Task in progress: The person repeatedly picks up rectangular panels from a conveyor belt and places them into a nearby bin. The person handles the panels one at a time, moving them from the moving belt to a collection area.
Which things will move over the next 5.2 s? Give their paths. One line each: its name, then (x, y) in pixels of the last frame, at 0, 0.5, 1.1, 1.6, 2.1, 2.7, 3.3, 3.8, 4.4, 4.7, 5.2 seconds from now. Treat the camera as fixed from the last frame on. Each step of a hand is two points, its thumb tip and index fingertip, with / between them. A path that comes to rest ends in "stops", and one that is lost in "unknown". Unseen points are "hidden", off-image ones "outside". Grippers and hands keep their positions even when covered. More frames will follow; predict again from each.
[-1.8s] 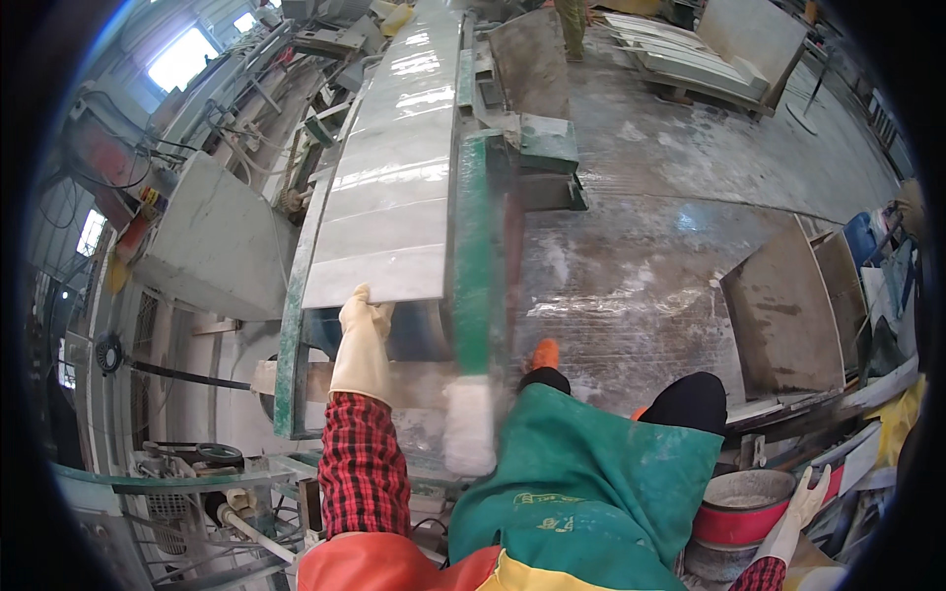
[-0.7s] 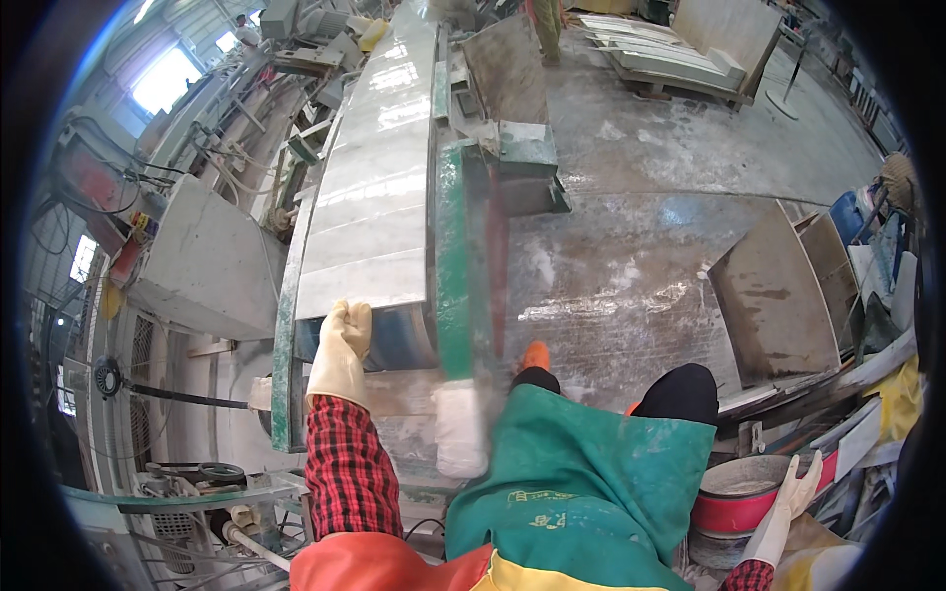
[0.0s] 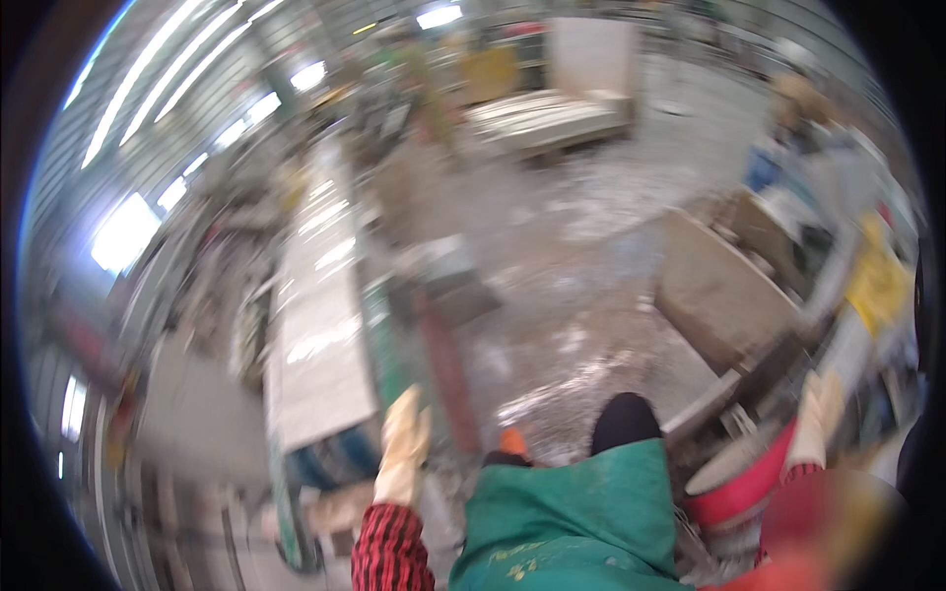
white rectangular stone tile: (843, 359) (843, 359) (843, 359) (843, 359) (843, 359) (824, 380) (810, 389) (830, 363) (453, 334) (330, 421) (332, 442)
right hand: (809, 376)/(825, 371) (801, 378)/(818, 369) (795, 380)/(809, 375) (790, 386)/(806, 379) (789, 382)/(804, 372) (788, 389)/(805, 383) (766, 416)/(803, 405) (811, 367)/(819, 363) (528, 385)/(490, 331) (400, 425)/(353, 411) (604, 329)/(589, 289)

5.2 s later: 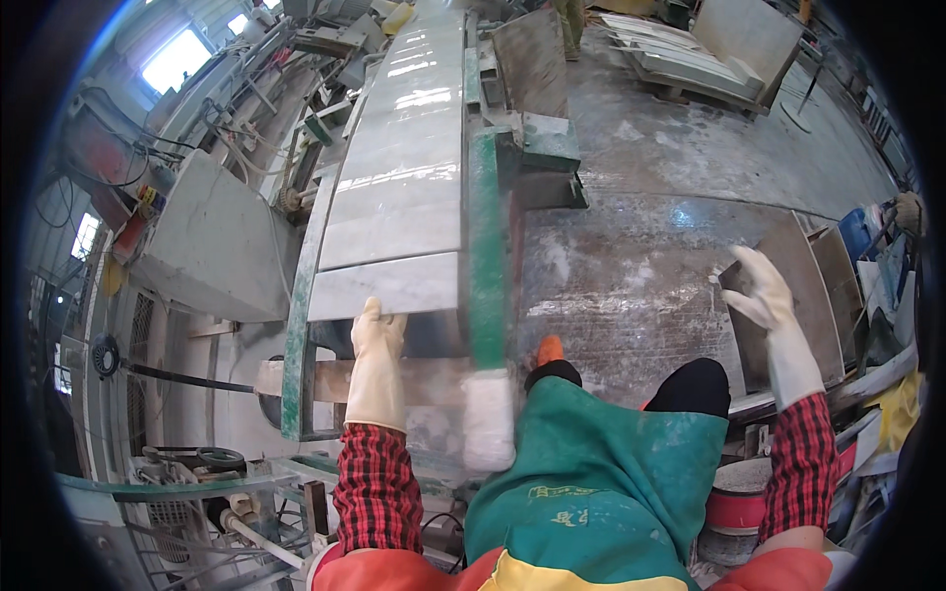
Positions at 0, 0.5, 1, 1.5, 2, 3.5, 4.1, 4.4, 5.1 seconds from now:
white rectangular stone tile: (384, 287) (385, 285) (376, 283) (421, 235) stops
left hand: (372, 300)/(373, 292) (369, 291)/(375, 287) (364, 294)/(371, 299) (363, 277)/(365, 282) (509, 293)/(503, 263) (504, 298)/(498, 273) stops
right hand: (732, 297)/(738, 251) (786, 366)/(801, 338) (781, 391)/(797, 367) (835, 444)/(846, 445) (841, 446)/(849, 448) (835, 440)/(844, 441) (838, 440)/(838, 445) stops

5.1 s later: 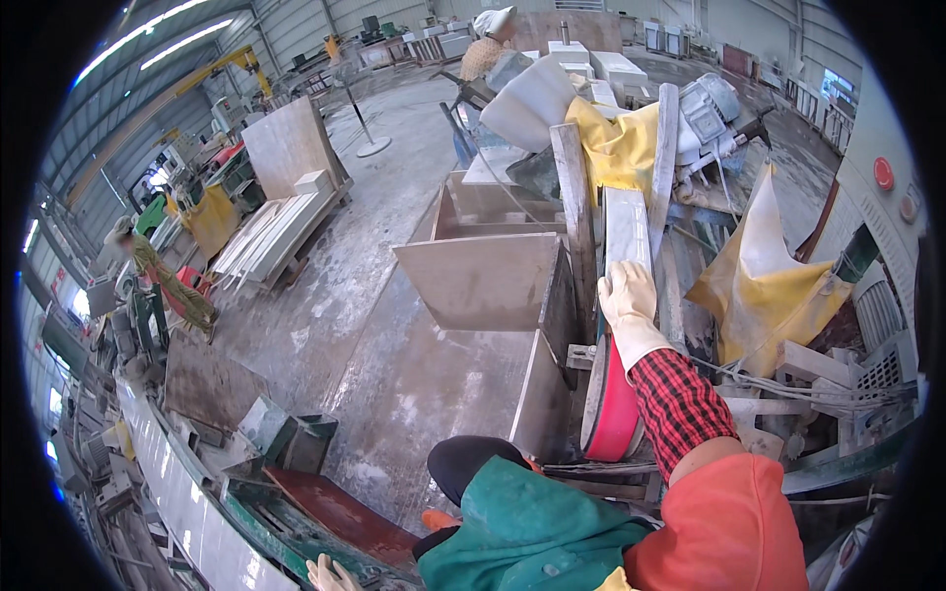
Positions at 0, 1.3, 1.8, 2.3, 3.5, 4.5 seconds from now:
white rectangular stone tile: (628, 248) (628, 248) (628, 248) (628, 248) (627, 307) outside
right hand: (606, 278)/(616, 270) (604, 303)/(614, 286) (600, 316)/(634, 290) (602, 322)/(634, 292) (604, 349)/(629, 308) (312, 576)/(269, 583)

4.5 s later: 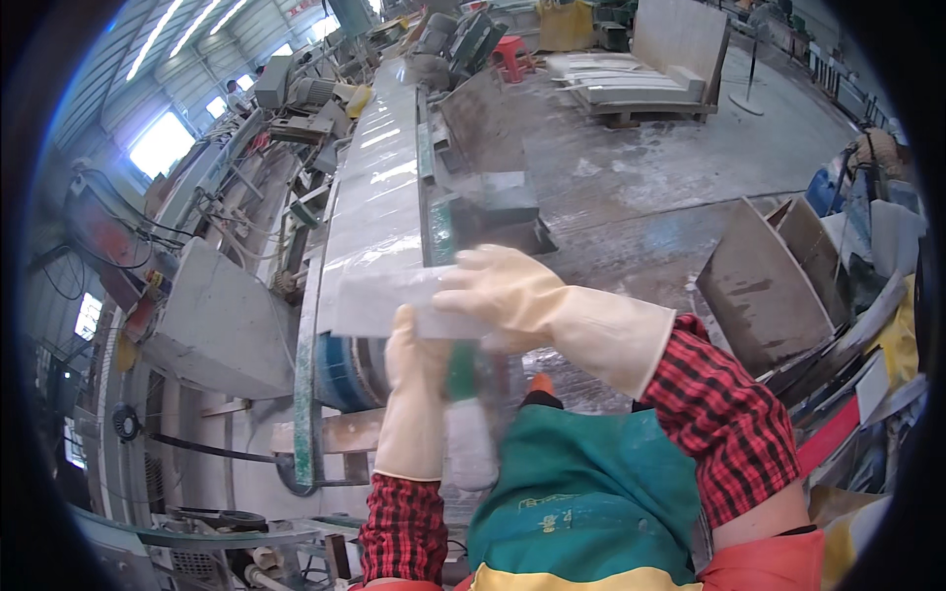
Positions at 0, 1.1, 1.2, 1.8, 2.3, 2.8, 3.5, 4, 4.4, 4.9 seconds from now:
white rectangular stone tile: (402, 303) (374, 329) (372, 330) (380, 324) (401, 310) (401, 310) hidden hidden hidden hidden
left hand: (397, 312)/(414, 293) (374, 330)/(384, 332) (374, 334)/(384, 333) (376, 348)/(369, 352) (460, 320)/(453, 306) (474, 328)/(468, 310) (471, 328)/(467, 312) (457, 326)/(453, 314) (459, 324)/(458, 311) (461, 327)/(462, 314)
right hand: (493, 333)/(445, 298) (758, 351)/(766, 321) (756, 354)/(763, 323) (757, 360)/(768, 332) (827, 392)/(846, 387) (845, 400)/(858, 399) (836, 398)/(850, 400) (835, 396)/(847, 401) (835, 404)/(842, 406) (831, 408)/(842, 406)

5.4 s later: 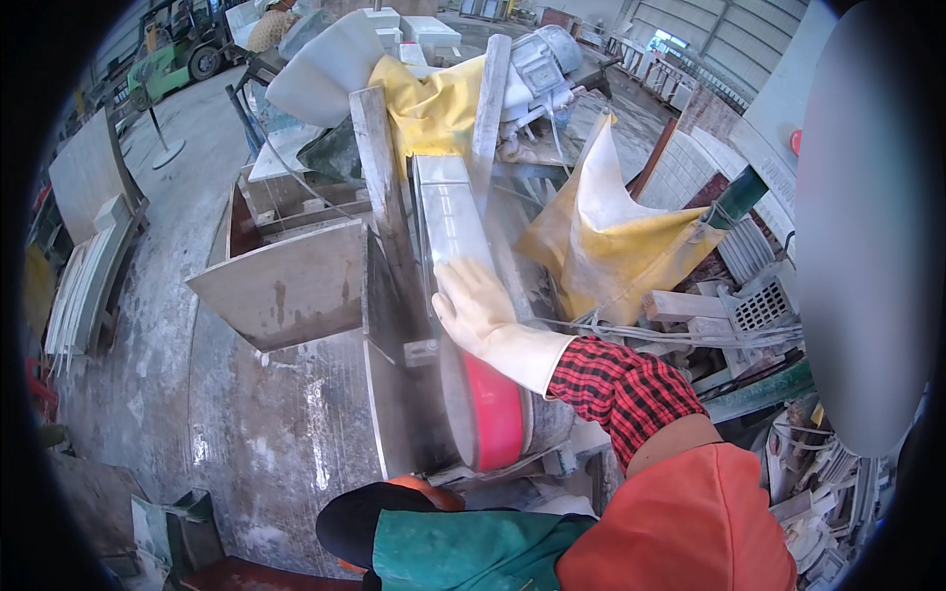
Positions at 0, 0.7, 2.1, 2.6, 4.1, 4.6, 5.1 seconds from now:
white rectangular stone tile: (457, 239) (457, 239) (457, 239) (457, 239) (217, 420) hidden outside
left hand: outside outside outside outside outside/(239, 581) unknown
right hand: (444, 295)/(446, 274) (449, 307)/(447, 285) (452, 334)/(450, 315) (455, 350)/(452, 335) (277, 446)/(240, 387) outside (399, 270)/(383, 246)

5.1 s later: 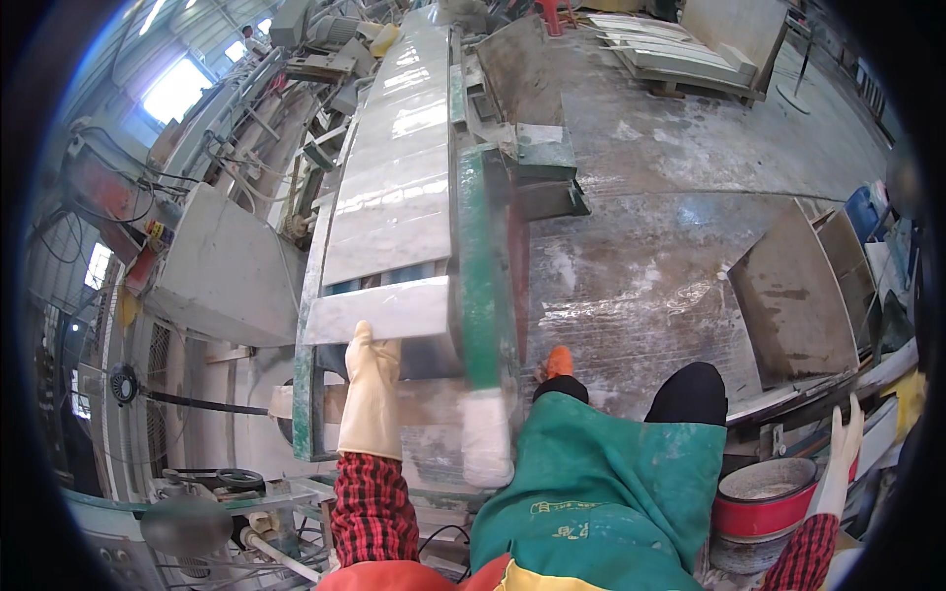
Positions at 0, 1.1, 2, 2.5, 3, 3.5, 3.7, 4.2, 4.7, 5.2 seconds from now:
white rectangular stone tile: (377, 312) (381, 290) (378, 285) (384, 285) (367, 270) hidden hidden hidden hidden hidden
white rectangular stone tile: (876, 446) (876, 446) (876, 446) (876, 446) (876, 446) (876, 446) (876, 446) (876, 446) (855, 460) (837, 479)
left hand: (357, 321)/(368, 315) (371, 295)/(379, 292) (367, 288)/(379, 294) (365, 288)/(368, 302) (349, 295)/(358, 294) (491, 283)/(477, 256) (480, 282)/(478, 256) (475, 277)/(477, 254) (476, 281)/(475, 256) (500, 284)/(495, 260)
right hand: (842, 412)/(855, 394) (823, 451)/(841, 441) (808, 459)/(829, 445) (797, 465)/(821, 450) (841, 447)/(863, 446) (838, 445)/(845, 453) (835, 446)/(846, 451) (832, 449)/(844, 453) (824, 450)/(835, 454) (800, 470)/(830, 483)

